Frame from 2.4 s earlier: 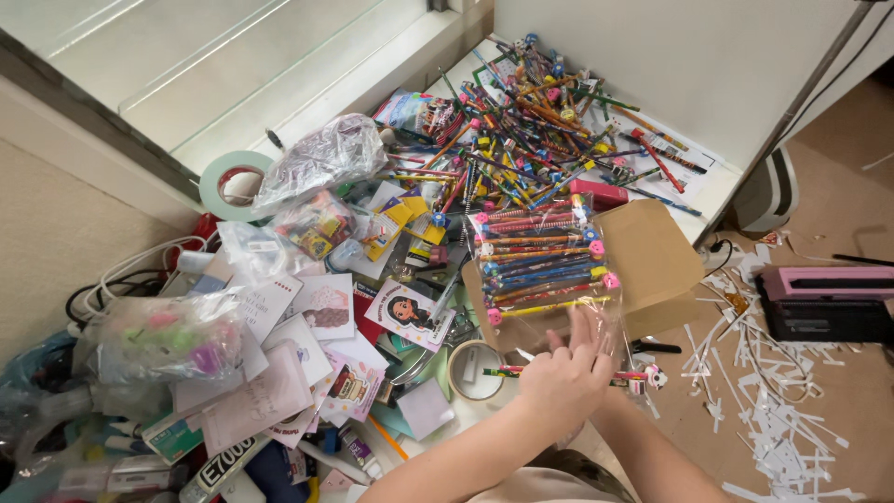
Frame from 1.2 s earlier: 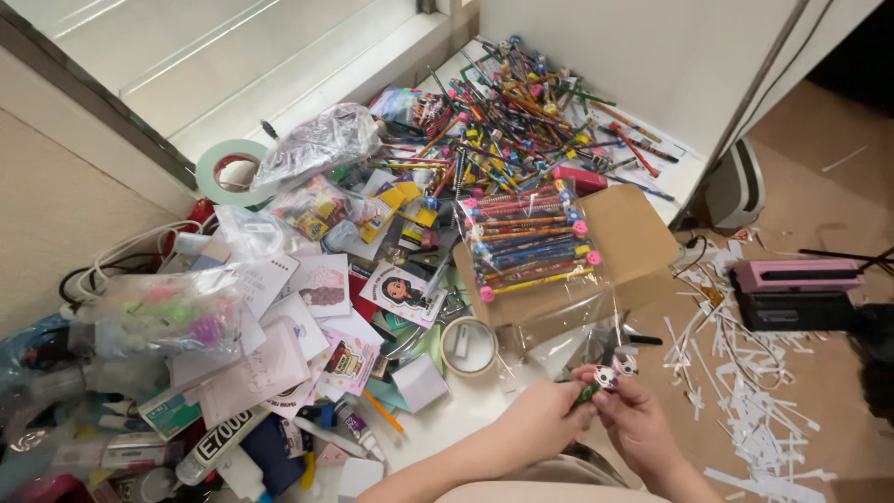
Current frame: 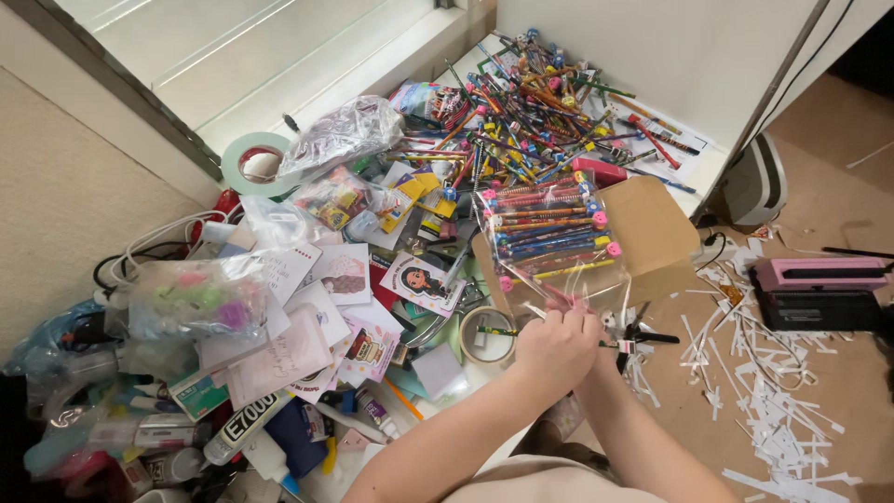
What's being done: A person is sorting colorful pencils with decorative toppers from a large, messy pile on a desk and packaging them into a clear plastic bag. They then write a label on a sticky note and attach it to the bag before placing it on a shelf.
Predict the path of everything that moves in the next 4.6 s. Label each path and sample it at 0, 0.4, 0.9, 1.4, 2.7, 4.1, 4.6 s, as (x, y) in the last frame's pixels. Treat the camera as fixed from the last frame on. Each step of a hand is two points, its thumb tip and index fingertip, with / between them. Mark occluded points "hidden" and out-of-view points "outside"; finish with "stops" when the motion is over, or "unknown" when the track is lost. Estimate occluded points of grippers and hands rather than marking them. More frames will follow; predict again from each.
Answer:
green pencil with white topper: (556, 338) (622, 324) (623, 331) (582, 327) (662, 376) (564, 279) (557, 280)
red pencil with white topper: (542, 291) (542, 280) (553, 269) (555, 260) (563, 268) stops
left hand: (588, 337)/(580, 338) (604, 308)/(602, 306) (613, 298)/(611, 302) (605, 304)/(605, 325) (564, 341)/(587, 320) (614, 344)/(622, 324) (607, 356)/(626, 341)
right hand: (573, 343)/(571, 353) (575, 302)/(572, 314) (567, 271)/(562, 287) (557, 282)/(554, 299) (708, 397)/(707, 395) (590, 277)/(595, 285) (589, 291)/(586, 295)

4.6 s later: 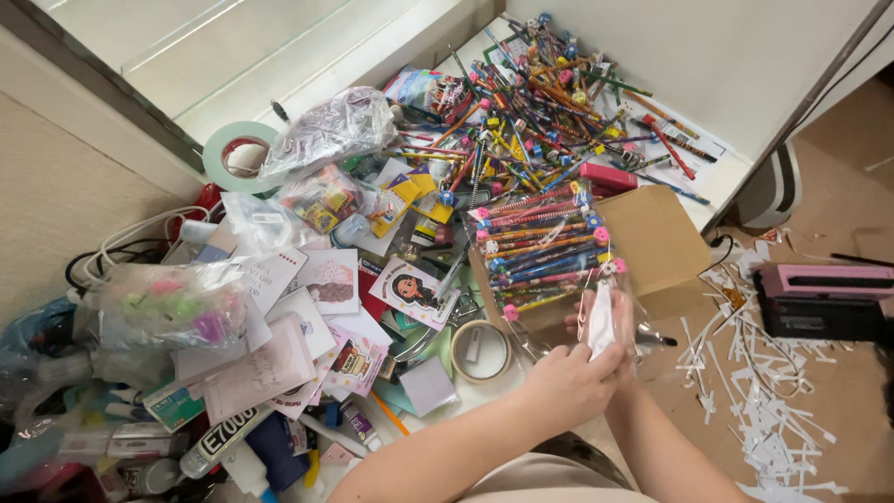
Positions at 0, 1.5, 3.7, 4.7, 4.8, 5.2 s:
clear plastic bag of pencils: (549, 263) (561, 273) (560, 281) stops
green pencil with white topper: (556, 291) (577, 306) stops
pale lavender paper note: (427, 386) (427, 386) (434, 409) (439, 401) stops
left hand: (604, 385)/(625, 369) (572, 390)/(582, 335) (512, 455)/(473, 412) (514, 445)/(470, 404) (511, 445)/(469, 403) (500, 450)/(469, 405)
right hand: (589, 304)/(585, 307) (641, 395)/(649, 361) outside (610, 479)/(596, 468) (593, 491)/(582, 476) (457, 300)/(433, 285)

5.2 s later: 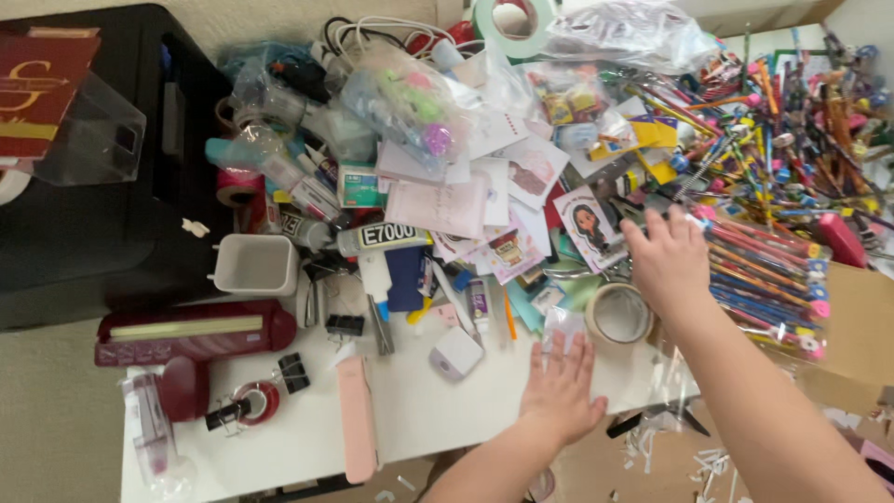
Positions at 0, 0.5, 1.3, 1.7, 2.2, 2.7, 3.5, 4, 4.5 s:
gray marker with black ends: hidden hidden outside outside outside outside outside outside (526, 470)
green sticky note: hidden hidden hidden hidden (564, 321) (572, 402) (550, 393) stops
pale lavender paper note: (563, 328) (579, 339) (591, 351) stops
left hand: (608, 403)/(591, 351) (606, 406)/(606, 366) (588, 307)/(586, 308) (579, 300)/(580, 292) (568, 294)/(577, 286) (556, 432)/(554, 438) outside/(657, 498) outside (524, 498)/(541, 466)
right hand: (644, 257)/(628, 230) (636, 243)/(637, 236) outside outside outside outside outside/(641, 502) outside outside

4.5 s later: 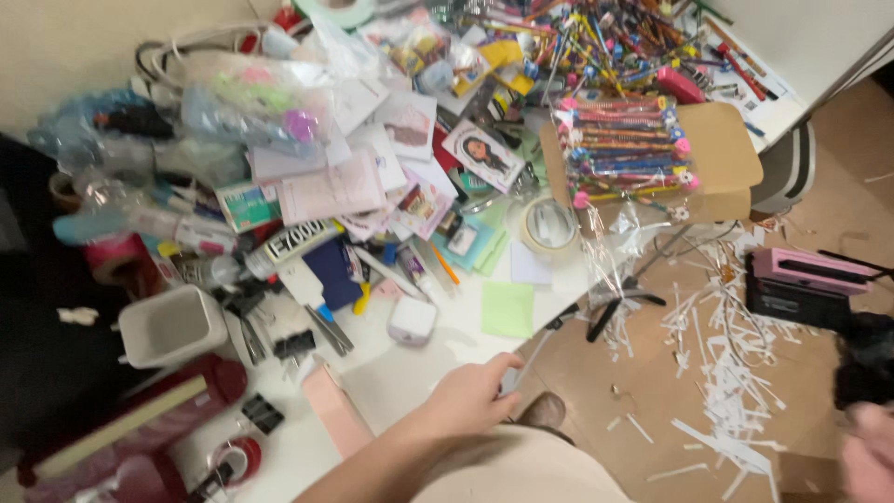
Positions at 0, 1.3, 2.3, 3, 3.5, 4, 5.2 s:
gray marker with black ends: (514, 374) (546, 306) (551, 320) (557, 316) (560, 317) (561, 320) (566, 314)
green sticky note: (507, 309) (500, 285) (504, 292) stops
left hand: (520, 397)/(526, 366) (493, 313)/(480, 299) (496, 319)/(492, 289) stops
right hand: (865, 380)/(864, 413) (530, 303)/(533, 286) (523, 322)/(531, 312) (528, 316)/(535, 307) (529, 314)/(535, 307) (529, 323)/(534, 314) (531, 313)/(537, 307)

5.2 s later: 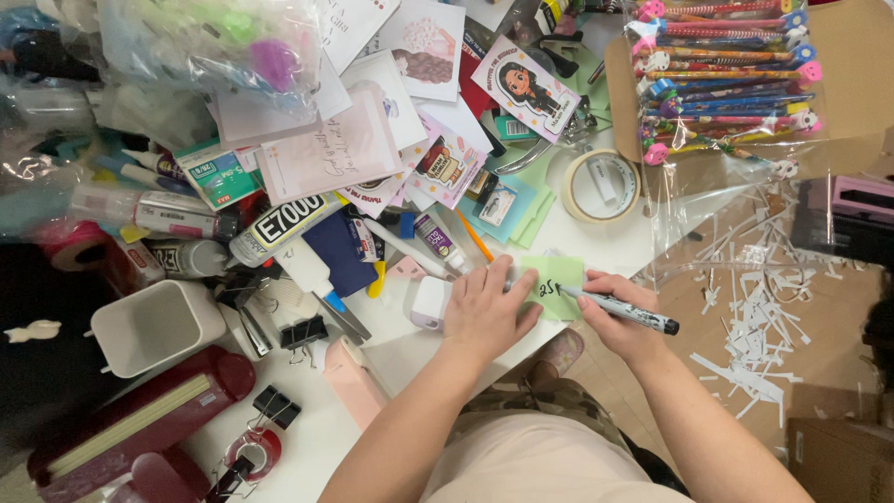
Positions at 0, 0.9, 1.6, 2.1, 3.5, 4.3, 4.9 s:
gray marker with black ends: (622, 309) (630, 300) (619, 329) (619, 328) (625, 319) (629, 315) (634, 310)
right hand: (578, 305)/(585, 298) (589, 295)/(596, 287) (576, 327)/(583, 321) (576, 328)/(582, 324) (582, 317)/(587, 311) (587, 312)/(592, 307) (591, 308)/(596, 303)

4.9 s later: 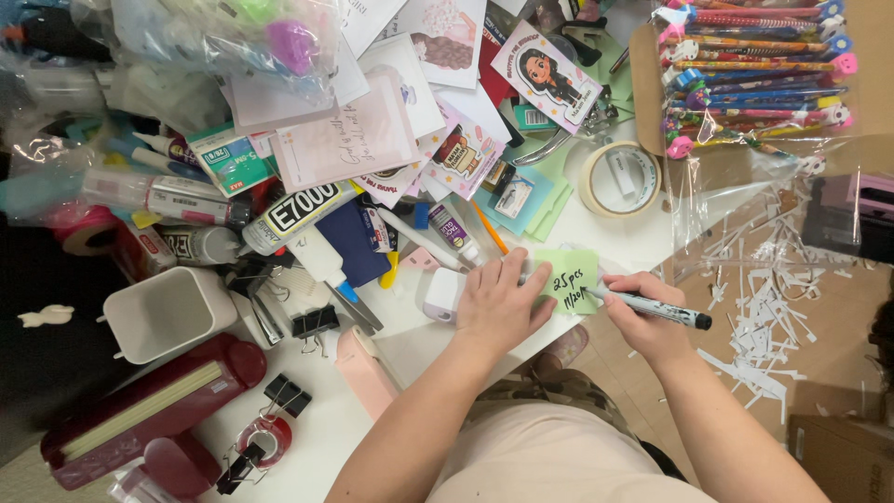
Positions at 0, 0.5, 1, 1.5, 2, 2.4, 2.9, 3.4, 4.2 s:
gray marker with black ends: (651, 306) (654, 304) (663, 307) (675, 312) (689, 363) (708, 385) (677, 441) (602, 181) hidden
green sticky note: (566, 281) (566, 281) (566, 281) (567, 283) (575, 287) (575, 287) (575, 287) (582, 290) (783, 327)
left hand: (553, 304)/(547, 274) (555, 303)/(548, 274) (554, 302)/(548, 273) (554, 305)/(553, 271) (588, 337)/(609, 279) (609, 342)/(624, 275) (620, 418)/(665, 349) (556, 210)/(574, 182) (737, 243)/(763, 230)
right hand: (607, 304)/(612, 298) (612, 300)/(616, 295) (615, 301)/(619, 298) (625, 308)/(629, 302) (633, 361)/(634, 344) (657, 381)/(663, 366) (629, 431)/(621, 416) (584, 312)/(589, 340) (761, 355)/(756, 352)

